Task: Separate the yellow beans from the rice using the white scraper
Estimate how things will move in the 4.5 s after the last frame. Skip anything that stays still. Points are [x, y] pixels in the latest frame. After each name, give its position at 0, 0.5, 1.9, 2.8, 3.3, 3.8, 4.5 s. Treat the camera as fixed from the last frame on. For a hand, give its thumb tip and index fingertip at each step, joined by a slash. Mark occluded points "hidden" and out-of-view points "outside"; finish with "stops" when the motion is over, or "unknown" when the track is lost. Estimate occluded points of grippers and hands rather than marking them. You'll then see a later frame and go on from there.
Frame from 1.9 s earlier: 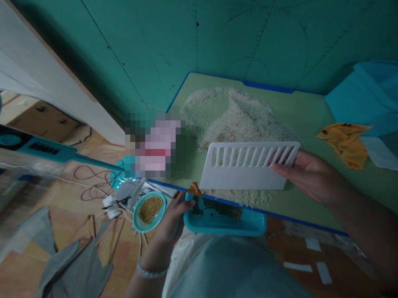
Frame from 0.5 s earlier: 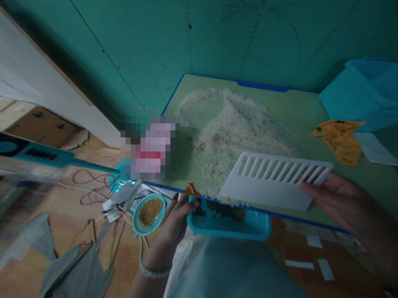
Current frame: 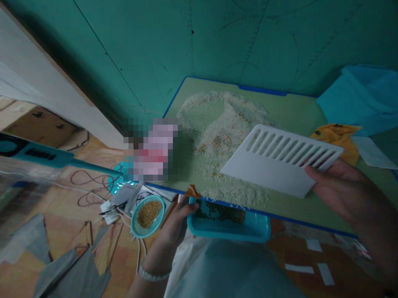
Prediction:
white slotted scraper: [280, 161] [277, 98] [274, 104] [281, 163] [251, 194] [251, 167] [260, 166]
teal rectangular tray with beans: [229, 223] [215, 221] [226, 213] [230, 221] [233, 227] stops
pile of rice mixed with yellow beans: [230, 139] [228, 149] [229, 146] [226, 138] [234, 138] [228, 127] [222, 126]
left hand: [199, 205]/[200, 189] [187, 204]/[190, 186] [191, 200]/[186, 193] unknown
right hand: [301, 167]/[299, 154] [287, 111]/[295, 100] [296, 104]/[298, 105] [312, 165]/[297, 161] [277, 196]/[266, 192] [271, 169]/[264, 166] [279, 169]/[276, 167]

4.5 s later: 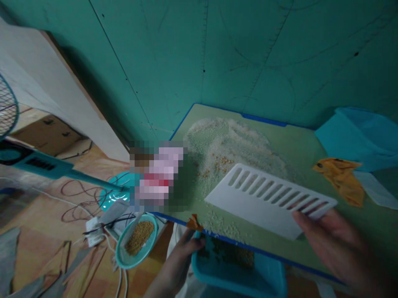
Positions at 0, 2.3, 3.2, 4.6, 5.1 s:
white slotted scraper: [269, 200] [230, 246] [237, 158] [284, 166] [273, 130]
teal rectangular tray with beans: [238, 267] hidden [231, 254] [242, 259] [242, 259]
pile of rice mixed with yellow beans: [230, 156] [245, 166] [236, 142] [246, 144] [242, 154]
right hand: [290, 207]/[285, 203] [273, 269]/[248, 261] [262, 170]/[248, 168] [309, 171]/[301, 172] [290, 131]/[289, 123]

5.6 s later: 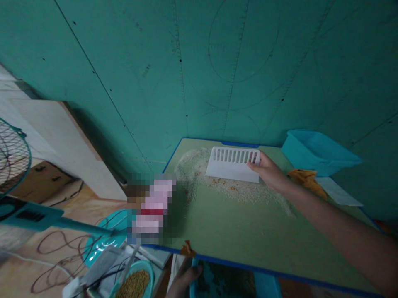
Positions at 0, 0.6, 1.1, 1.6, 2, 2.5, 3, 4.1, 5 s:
white slotted scraper: [233, 164] [231, 161] [232, 169] [233, 175] [234, 183] [234, 195] [236, 194] [238, 208] [284, 226]
teal rectangular tray with beans: [235, 282] [234, 282] [236, 285] [228, 285] [222, 285] [221, 284] [221, 284] [224, 285] [238, 289]
pile of rice mixed with yellow beans: [224, 182] [220, 180] [220, 185] [211, 193] [203, 176] [217, 169] [217, 168] [223, 175] [224, 182]
left hand: [200, 263]/[199, 248] [196, 264]/[196, 248] [198, 264]/[197, 249] [189, 261]/[191, 244] [187, 262]/[186, 238] [186, 261]/[186, 240] [187, 260]/[188, 240] [190, 260]/[190, 238] [204, 261]/[205, 240]
right hand: [245, 163]/[246, 156] [240, 159]/[241, 156] [243, 167]/[246, 163] [245, 174]/[247, 169] [248, 183]/[249, 176] [248, 190]/[249, 184] [250, 193]/[251, 186] [253, 207]/[253, 198] [301, 224]/[298, 213]

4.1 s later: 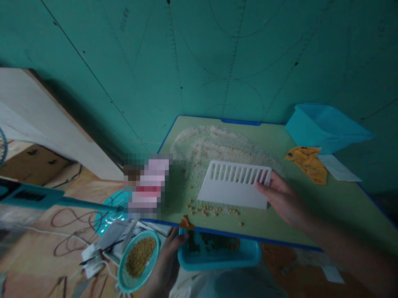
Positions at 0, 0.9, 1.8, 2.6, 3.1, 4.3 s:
white slotted scraper: [236, 185] [281, 200] [276, 201] [273, 206] [270, 217] [234, 195]
teal rectangular tray with beans: [220, 251] [233, 254] [236, 255] [242, 257] [246, 255] [215, 253]
left hand: [188, 232]/[188, 213] [201, 233]/[202, 214] [203, 232]/[205, 218] [208, 231]/[210, 219] [215, 229]/[216, 219] [185, 239]/[188, 219]
right hand: [252, 183]/[252, 175] [300, 198]/[297, 189] [295, 198]/[294, 190] [293, 202]/[290, 193] [293, 214]/[288, 207] [246, 195]/[249, 185]

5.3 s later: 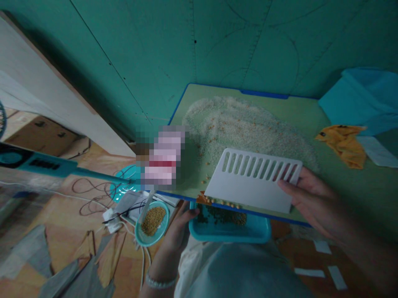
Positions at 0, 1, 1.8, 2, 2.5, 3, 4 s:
white slotted scraper: [254, 180] [261, 186] [263, 176] [273, 165] [266, 166] [263, 175] [256, 182]
pile of rice mixed with yellow beans: [243, 134] [243, 134] [244, 135] [234, 130] [238, 127] [244, 133] [244, 133]
right hand: [274, 178]/[272, 168] [285, 182]/[280, 172] [282, 181]/[283, 174] [290, 169]/[295, 158] [285, 167]/[289, 155] [283, 174]/[282, 164] [278, 180]/[276, 170]

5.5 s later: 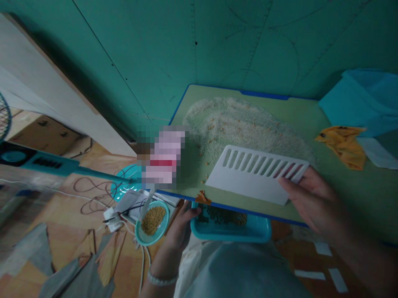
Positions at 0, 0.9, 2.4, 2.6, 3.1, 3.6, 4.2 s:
white slotted scraper: [257, 174] [241, 153] [239, 165] [239, 167] [246, 172] [269, 188] [232, 189]
teal rectangular tray with beans: [231, 224] [225, 224] [223, 221] [223, 221] [226, 223] [232, 226] [228, 224]
pile of rice mixed with yellow beans: [243, 132] [229, 120] [238, 129] stops
left hand: [200, 210]/[202, 195] [195, 212]/[196, 193] [193, 210]/[194, 190] [193, 210]/[193, 190] [196, 210]/[198, 194] [201, 210]/[202, 196] [200, 210]/[197, 189]
right hand: [278, 175]/[279, 168] [260, 150]/[264, 141] [259, 161]/[260, 150] [259, 162]/[262, 155] [268, 168]/[268, 160] [293, 181]/[291, 175] [257, 196]/[254, 192]

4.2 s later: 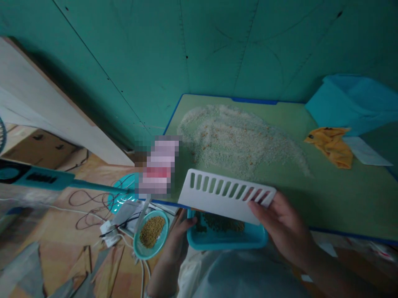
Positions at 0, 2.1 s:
white slotted scraper: [226, 195] [292, 157]
right hand: [249, 201]/[246, 197] [313, 158]/[317, 147]

